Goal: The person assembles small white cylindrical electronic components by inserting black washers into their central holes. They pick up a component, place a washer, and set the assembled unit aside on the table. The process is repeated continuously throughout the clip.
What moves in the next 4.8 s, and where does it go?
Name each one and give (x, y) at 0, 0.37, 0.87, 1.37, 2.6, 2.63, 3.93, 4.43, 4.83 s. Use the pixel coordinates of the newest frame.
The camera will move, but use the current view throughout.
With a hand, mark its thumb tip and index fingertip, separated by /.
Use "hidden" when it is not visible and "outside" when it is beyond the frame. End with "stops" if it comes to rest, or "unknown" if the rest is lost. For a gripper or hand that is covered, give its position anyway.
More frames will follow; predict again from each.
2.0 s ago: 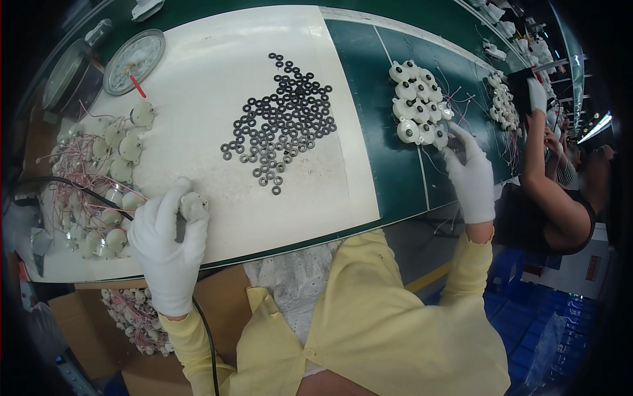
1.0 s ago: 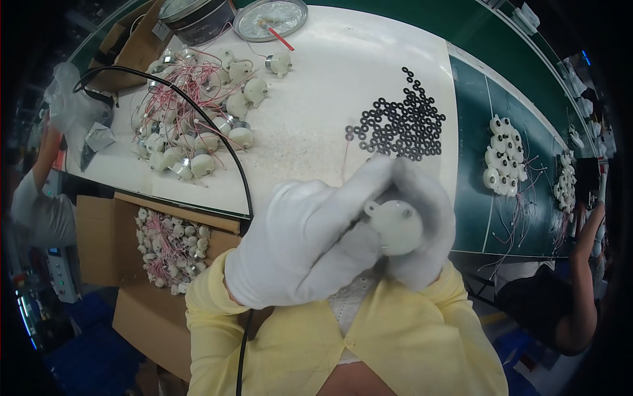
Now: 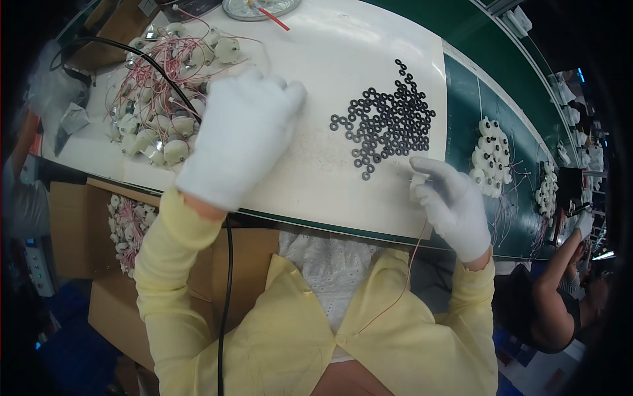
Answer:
white cylindrical component with wires: (420, 188) (402, 189) (426, 188) (424, 181) (411, 178) (411, 178) (421, 195) (447, 207) (508, 205)
white cylindrical component with wires: hidden hidden (283, 172) (284, 169) (286, 164) (286, 164) (282, 167) (275, 171) (264, 172)
black washer: hidden hidden (401, 177) (401, 177) (400, 178) (401, 180) (426, 189) (456, 205) (512, 205)
left hand: (284, 105)/(286, 96) (281, 176)/(297, 144) (282, 180)/(288, 126) (287, 179)/(289, 141) unknown
right hand: (419, 192)/(410, 163) (400, 190)/(389, 167) (423, 191)/(422, 174) (426, 184)/(422, 168) (414, 187)/(409, 172) (414, 187)/(410, 173) (441, 240)/(431, 217) (431, 211)/(449, 190) (497, 210)/(509, 188)

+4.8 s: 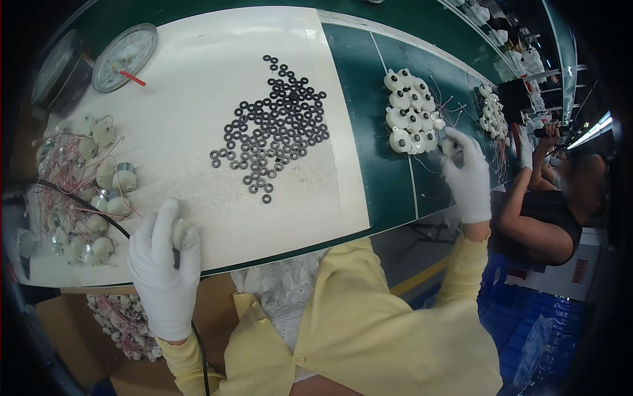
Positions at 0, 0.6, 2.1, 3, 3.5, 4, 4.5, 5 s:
white cylindrical component with wires: (451, 148) (437, 138) hidden hidden hidden hidden hidden (442, 138)
white cylindrical component with wires: (180, 233) (180, 235) (336, 178) (298, 180) (317, 200) (313, 198) (351, 169) (377, 166)
black washer: hidden hidden hidden hidden hidden hidden (353, 160) (403, 133)
left hand: (184, 236)/(169, 201) (186, 236)/(170, 203) (183, 197)/(171, 179) (219, 216)/(199, 197) (218, 218)/(199, 199) (211, 211)/(197, 197) (209, 215)/(195, 198) (204, 215)/(193, 195)
right hand: (441, 157)/(446, 130) (436, 151)/(442, 133) (331, 194)/(323, 166) (302, 189)/(285, 170) (325, 208)/(313, 191) (314, 198)/(316, 184) (380, 166)/(369, 146) (298, 193)/(313, 105)

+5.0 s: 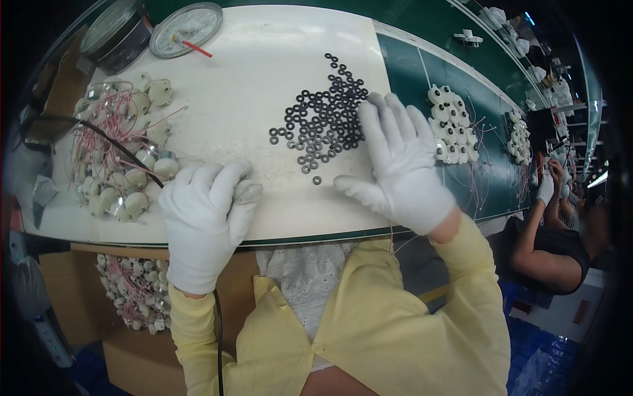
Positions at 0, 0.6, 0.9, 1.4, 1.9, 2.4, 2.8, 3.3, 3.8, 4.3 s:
white cylindrical component with wires: (413, 171) (442, 172) (484, 130) (467, 126) hidden hidden hidden hidden hidden hidden
white cylindrical component with wires: hidden hidden (237, 194) (240, 199) (218, 199) (189, 192) (210, 229) (282, 93) outside (446, 211)
black washer: (437, 145) (472, 132) (486, 127) hidden hidden hidden hidden hidden hidden hidden
left hand: (248, 190)/(241, 168) (243, 188)/(235, 170) (239, 187)/(236, 168) (236, 204)/(238, 168) (223, 199)/(212, 166) (193, 193)/(168, 151) (229, 238)/(188, 165) (266, 171)/(216, 96) (210, 136)/(198, 106) (166, 84)/(158, 77)
right hand: (340, 184)/(366, 106) (432, 176)/(438, 152) (481, 142)/(474, 120) (471, 134)/(465, 114) (444, 206)/(433, 188) (416, 292)/(404, 280) (405, 345)/(391, 322) (246, 115)/(232, 61) unknown

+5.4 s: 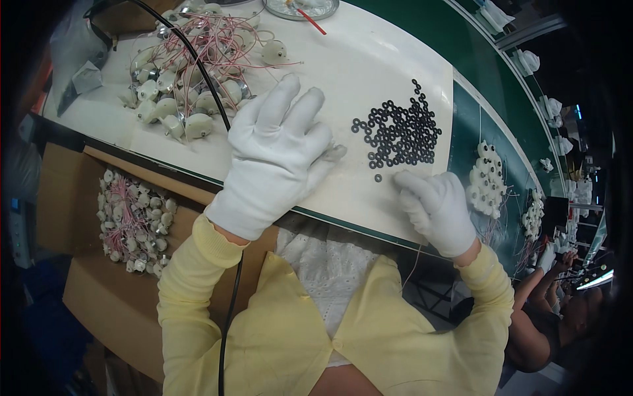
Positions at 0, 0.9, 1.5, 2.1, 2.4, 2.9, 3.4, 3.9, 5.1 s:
white cylindrical component with wires: (408, 195) (398, 177) (404, 191) (424, 204) (434, 205) (422, 208) (415, 220) (415, 192) (416, 196)
left hand: (329, 150)/(320, 139) (333, 160)/(322, 142) (332, 158)/(323, 140) (326, 156)/(321, 138) (320, 154)/(321, 136) (316, 152)/(320, 136) (317, 153)/(320, 137) (318, 155)/(320, 137) (322, 157)/(320, 138)
right hand: (403, 200)/(404, 179) (398, 189)/(394, 167) (418, 202)/(408, 192) (429, 195)/(426, 187) (445, 195)/(444, 186) (415, 210)/(424, 195) (413, 229)/(426, 206) (417, 203)/(410, 179) (419, 200)/(419, 192)

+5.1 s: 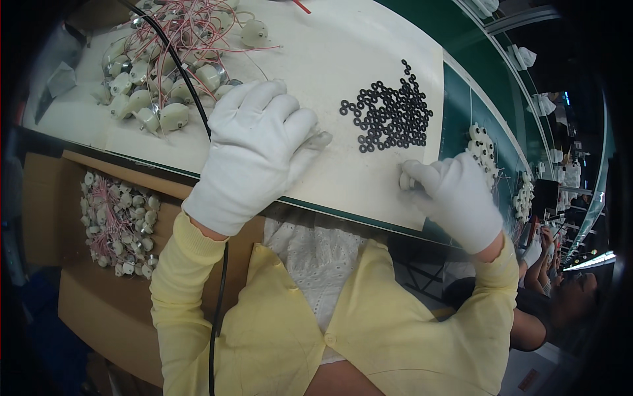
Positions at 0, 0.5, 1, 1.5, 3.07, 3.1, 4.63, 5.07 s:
white cylindrical component with wires: (408, 179) (434, 188) (445, 191) (436, 188) (498, 166) (500, 163) hidden hidden
white cylindrical component with wires: hidden hidden hidden hidden (285, 124) (286, 131) (414, 177) (418, 184)
left hand: (308, 142)/(306, 121) (304, 137)/(306, 119) (300, 135)/(304, 118) (296, 137)/(302, 117) (302, 135)/(290, 57) (305, 137)/(295, 56) (309, 108)/(302, 96) (314, 164)/(327, 137)
right hand: (413, 183)/(412, 175) (446, 182)/(444, 178) (461, 186)/(501, 139) (426, 193)/(450, 168) (503, 167)/(502, 157) (504, 166)/(502, 156) (410, 192)/(409, 162) (417, 190)/(412, 160)

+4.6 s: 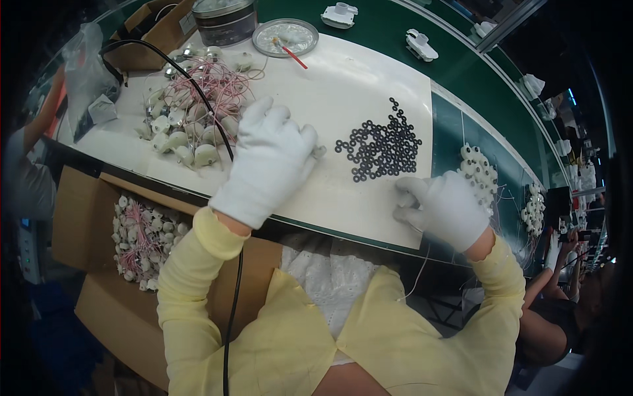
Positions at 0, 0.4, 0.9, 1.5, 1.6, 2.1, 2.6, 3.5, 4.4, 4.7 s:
white cylindrical component with wires: (408, 201) (411, 207) (408, 197) (415, 189) (410, 188) (405, 180) (404, 175) (403, 211) (416, 192) (416, 192)
left hand: (310, 149)/(303, 140) (314, 194)/(322, 171) (311, 200)/(317, 162) (284, 197)/(292, 154) (287, 184)/(293, 145) (320, 198)/(337, 150) (334, 215)/(334, 160) (334, 209)/(338, 155) (323, 208)/(328, 152) (319, 206)/(324, 150)
right hand: (406, 216)/(403, 189) (413, 213)/(403, 185) (407, 197)/(399, 186) (419, 174)/(408, 174) (411, 182)/(405, 175) (406, 181)/(401, 168) (402, 163)/(400, 164) (396, 214)/(400, 199) (443, 190)/(450, 166) (404, 196)/(436, 146)

